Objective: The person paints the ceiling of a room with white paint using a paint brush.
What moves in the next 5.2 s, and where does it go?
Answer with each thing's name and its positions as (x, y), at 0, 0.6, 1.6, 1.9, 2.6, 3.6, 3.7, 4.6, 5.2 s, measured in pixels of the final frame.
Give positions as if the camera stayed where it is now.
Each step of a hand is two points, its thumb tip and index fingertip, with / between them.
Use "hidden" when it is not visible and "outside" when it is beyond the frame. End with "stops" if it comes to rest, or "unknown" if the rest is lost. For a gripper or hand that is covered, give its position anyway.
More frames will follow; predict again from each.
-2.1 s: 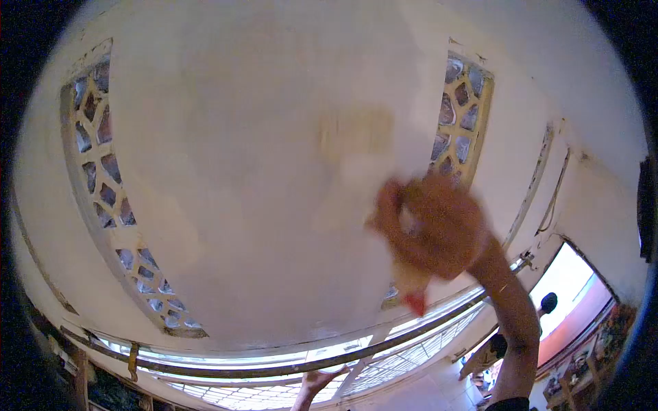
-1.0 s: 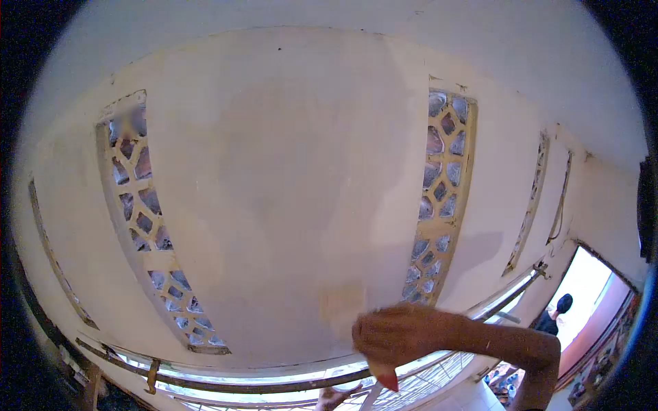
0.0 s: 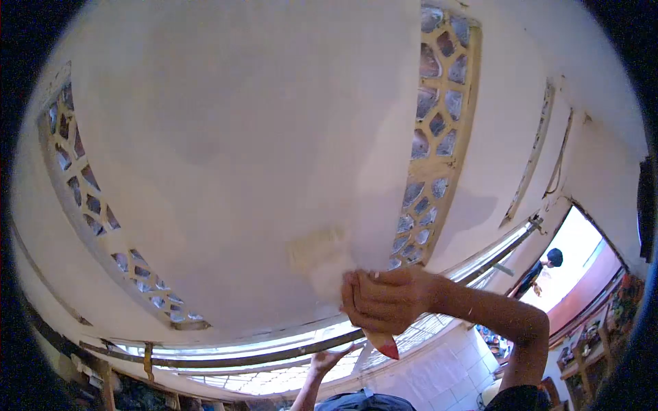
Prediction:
paint brush with red-tipped handle: (341, 288) (399, 191) (410, 189) (345, 304) (373, 201) (325, 231) (324, 284) (335, 239) (406, 132)
left hand: (357, 349)/(343, 328) (352, 344)/(344, 331) (332, 337)/(340, 328) (344, 341)/(344, 329) (343, 342)/(344, 330) (359, 348)/(345, 334) stops
right hand: (352, 301)/(354, 294) (397, 203)/(393, 178) (407, 222)/(405, 205) (362, 316)/(355, 317) (359, 237)/(384, 214) (344, 272)/(337, 256) (347, 309)/(337, 301) (351, 279)/(338, 278) (404, 161)/(419, 143)

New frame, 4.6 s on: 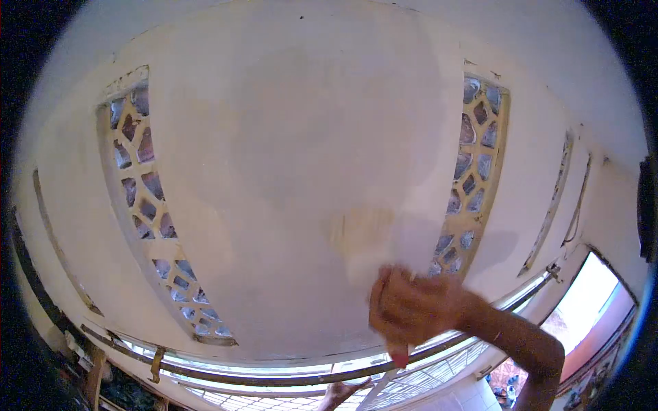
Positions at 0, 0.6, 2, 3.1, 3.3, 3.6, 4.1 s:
paint brush with red-tipped handle: (378, 277) (450, 198) (360, 373) (346, 375) (362, 363) (439, 336) (402, 404)
clear plastic paint cup: hidden hidden (347, 381) (346, 377) (346, 377) (352, 376) (362, 403)
left hand: (373, 382)/(362, 369) (372, 380)/(364, 368) (363, 380)/(363, 371) (356, 379)/(358, 370) (361, 380)/(363, 372) (368, 386)/(359, 370) (373, 410)/(368, 393)
right hand: (387, 313)/(378, 310) (446, 219)/(459, 207) (373, 382)/(368, 378) (359, 385)/(351, 384) (375, 373)/(367, 367) (435, 355)/(441, 337) (405, 406)/(409, 403)

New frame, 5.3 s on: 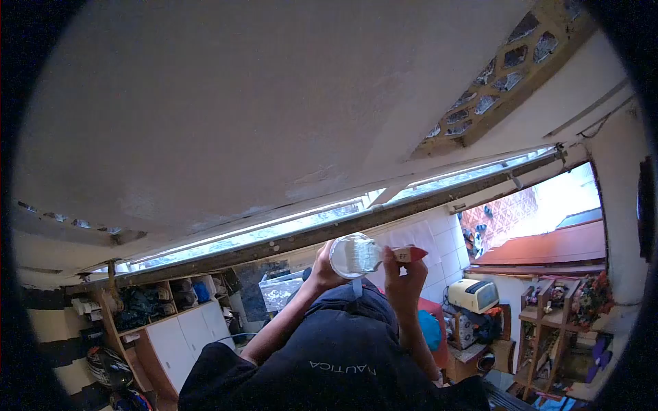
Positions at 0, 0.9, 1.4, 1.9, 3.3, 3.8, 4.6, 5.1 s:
paint brush with red-tipped handle: (380, 254) (386, 258) (389, 259) (396, 265) (383, 264) (379, 261) (403, 226) (485, 200)
clear plastic paint cup: (352, 256) (358, 252) (356, 245) (359, 247) (354, 236) (353, 235) (351, 219) (350, 216)
left hand: (363, 270)/(353, 240) (369, 266)/(362, 239) (372, 261)/(363, 240) (378, 261)/(366, 241) (367, 247)/(363, 233) (363, 248)/(360, 231) (376, 232)/(361, 206) (375, 230)/(359, 199)
right hand: (387, 250)/(389, 259) (377, 263)/(386, 259) (381, 263)/(387, 256) (388, 270)/(394, 259) (387, 273)/(386, 263) (382, 271)/(382, 265) (394, 233)/(402, 215) (466, 210)/(493, 191)

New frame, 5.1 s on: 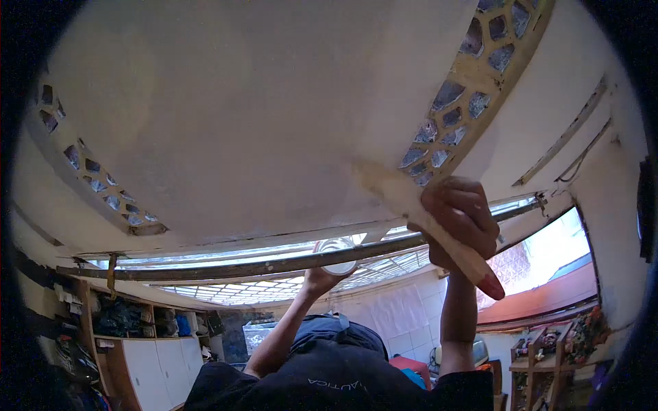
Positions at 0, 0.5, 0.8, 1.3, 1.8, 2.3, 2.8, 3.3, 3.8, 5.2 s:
paint brush with red-tipped handle: (419, 214) (410, 213) (371, 246) (388, 246) (391, 245) (383, 248) (376, 232) (384, 221) (379, 230) (417, 211)
left hand: (356, 270)/(344, 243) (353, 272)/(340, 248) (355, 269)/(342, 248) (353, 269)/(343, 248) (350, 266)/(346, 247) (348, 270)/(346, 249) (354, 264)/(345, 249) (354, 264)/(347, 251) (354, 268)/(349, 252) (355, 272)/(346, 258)
right hand: (409, 224)/(421, 204) (405, 218)/(409, 207) (372, 253)/(369, 237) (390, 257)/(385, 236) (394, 255)/(391, 235) (386, 262)/(380, 239) (381, 248)/(371, 220) (383, 238)/(379, 213) (383, 240)/(380, 217) (406, 222)/(430, 212)

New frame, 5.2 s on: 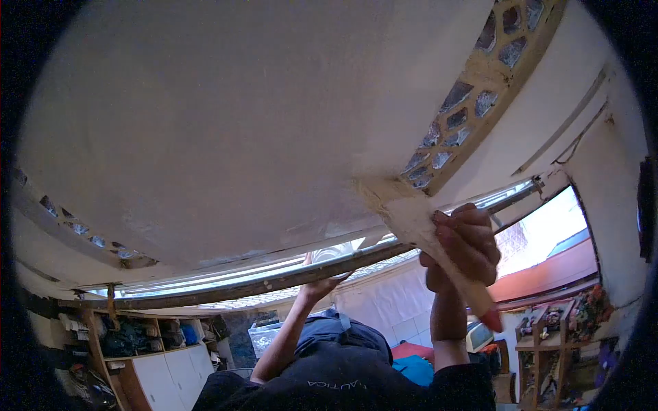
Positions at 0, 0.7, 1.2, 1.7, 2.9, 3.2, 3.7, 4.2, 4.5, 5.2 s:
paint brush with red-tipped handle: (422, 231) (437, 218) (404, 229) (406, 199) (383, 251) (505, 156) (426, 224) (413, 255) (505, 171) (429, 217)
clear plastic paint cup: (330, 262) (329, 263) (329, 260) (332, 257) (338, 251) (344, 247) (337, 252) (331, 260) stops
left hand: (355, 276)/(345, 263) (350, 275)/(344, 255) (353, 273)/(342, 258) (348, 268)/(340, 248) (354, 268)/(342, 244) (356, 264)/(344, 244) (354, 265)/(335, 246) (342, 268)/(343, 246) (344, 271)/(348, 255) (351, 272)/(339, 251)
right hand: (410, 242)/(436, 234) (422, 226)/(441, 236) (404, 236)/(408, 222) (400, 228)/(406, 215) (389, 263)/(381, 246) (471, 190)/(471, 178) (426, 224)/(420, 203) (412, 253)/(413, 241) (479, 188)/(495, 163) (437, 235)/(431, 191)

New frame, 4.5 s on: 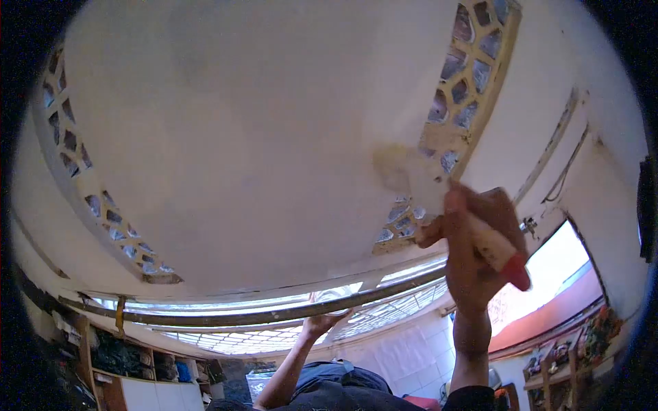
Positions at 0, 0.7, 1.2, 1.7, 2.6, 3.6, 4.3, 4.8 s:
paint brush with red-tipped handle: (447, 206) (401, 246) (408, 169) (424, 194) (412, 205) (416, 155) (444, 161) (375, 292)
left hand: (344, 314)/(348, 299) (351, 314)/(340, 297) (348, 314)/(340, 298) (352, 313)/(342, 300) (335, 310)/(328, 294) (348, 315)/(334, 295) (347, 314)/(336, 301) (345, 314)/(335, 301)
right hand: (430, 220)/(439, 201) (409, 259)/(400, 226) (410, 210)/(411, 184) (419, 217)/(423, 195) (403, 245)/(416, 230) (407, 194)/(422, 191) (418, 208)/(440, 187) (373, 309)/(370, 298)

